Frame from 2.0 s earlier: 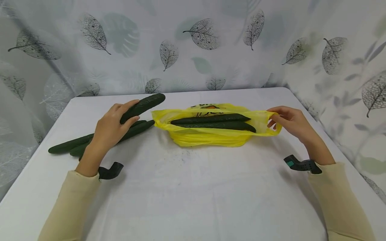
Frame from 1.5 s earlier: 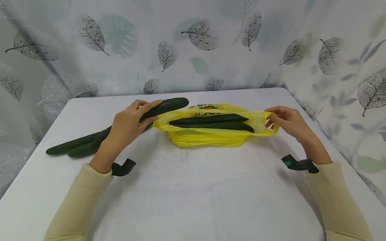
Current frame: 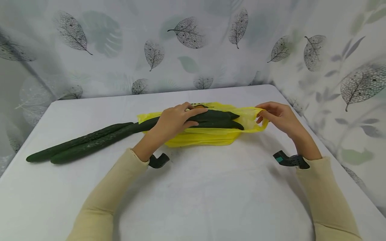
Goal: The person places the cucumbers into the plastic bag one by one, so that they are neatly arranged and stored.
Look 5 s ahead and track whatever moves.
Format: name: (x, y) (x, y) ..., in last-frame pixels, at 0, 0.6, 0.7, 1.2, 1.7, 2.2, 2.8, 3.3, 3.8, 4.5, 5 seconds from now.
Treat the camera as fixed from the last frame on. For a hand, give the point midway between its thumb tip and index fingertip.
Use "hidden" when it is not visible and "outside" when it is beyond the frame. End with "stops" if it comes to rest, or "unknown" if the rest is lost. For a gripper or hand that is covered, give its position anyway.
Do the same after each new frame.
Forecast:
dark green cucumber: (171, 119) (191, 121) (194, 122) (203, 122) (201, 118) (200, 114) (200, 111) stops
left hand: (204, 118) (216, 121) (218, 121) (226, 123) (222, 119) (221, 113) (221, 109) (219, 107) (215, 111) (205, 117) (196, 119)

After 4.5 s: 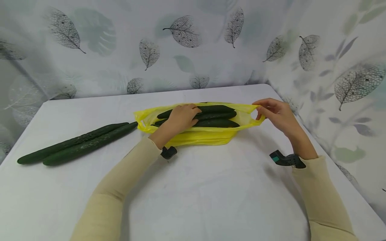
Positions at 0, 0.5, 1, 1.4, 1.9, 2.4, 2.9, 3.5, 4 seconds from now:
left hand: (201, 116) (192, 119) (174, 116) (152, 117) (133, 121) (118, 131) (113, 135) (115, 138) (114, 140)

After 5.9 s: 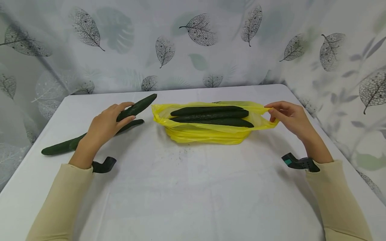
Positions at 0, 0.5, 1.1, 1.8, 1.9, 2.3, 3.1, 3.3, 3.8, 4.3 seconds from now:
thick dark green cucumber: (116, 122) (132, 109) (159, 101) (198, 101) (202, 102) (214, 106) (210, 115) (208, 115) stops
left hand: (135, 111) (154, 103) (181, 99) (216, 102) (220, 102) (232, 108) (227, 116) (225, 116) (224, 114) (222, 116)

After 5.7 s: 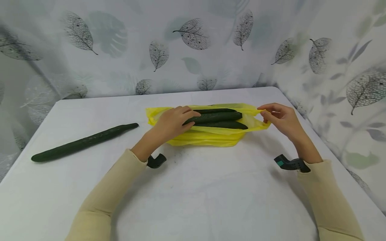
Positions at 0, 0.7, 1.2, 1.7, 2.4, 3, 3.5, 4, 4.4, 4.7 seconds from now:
long tapered cucumber: (86, 142) (86, 142) (86, 142) (86, 142) (85, 141) (85, 142) (87, 140) (92, 139) (97, 133) (104, 127)
left hand: (199, 119) (176, 121) (148, 122) (125, 129) (114, 132) (109, 134) (108, 131) (112, 129) (117, 125) (125, 121)

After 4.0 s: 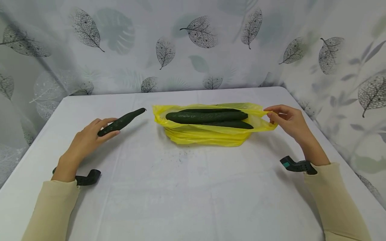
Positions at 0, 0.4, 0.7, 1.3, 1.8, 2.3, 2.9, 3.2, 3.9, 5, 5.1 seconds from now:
long tapered cucumber: (98, 137) (104, 131) (111, 124) (135, 111) (169, 107) (207, 107) (232, 115) (231, 118) (224, 118) (214, 124) (213, 125)
left hand: (118, 127) (124, 123) (132, 119) (158, 108) (186, 106) (217, 108) (241, 116) (244, 119) (239, 119) (230, 123) (230, 124)

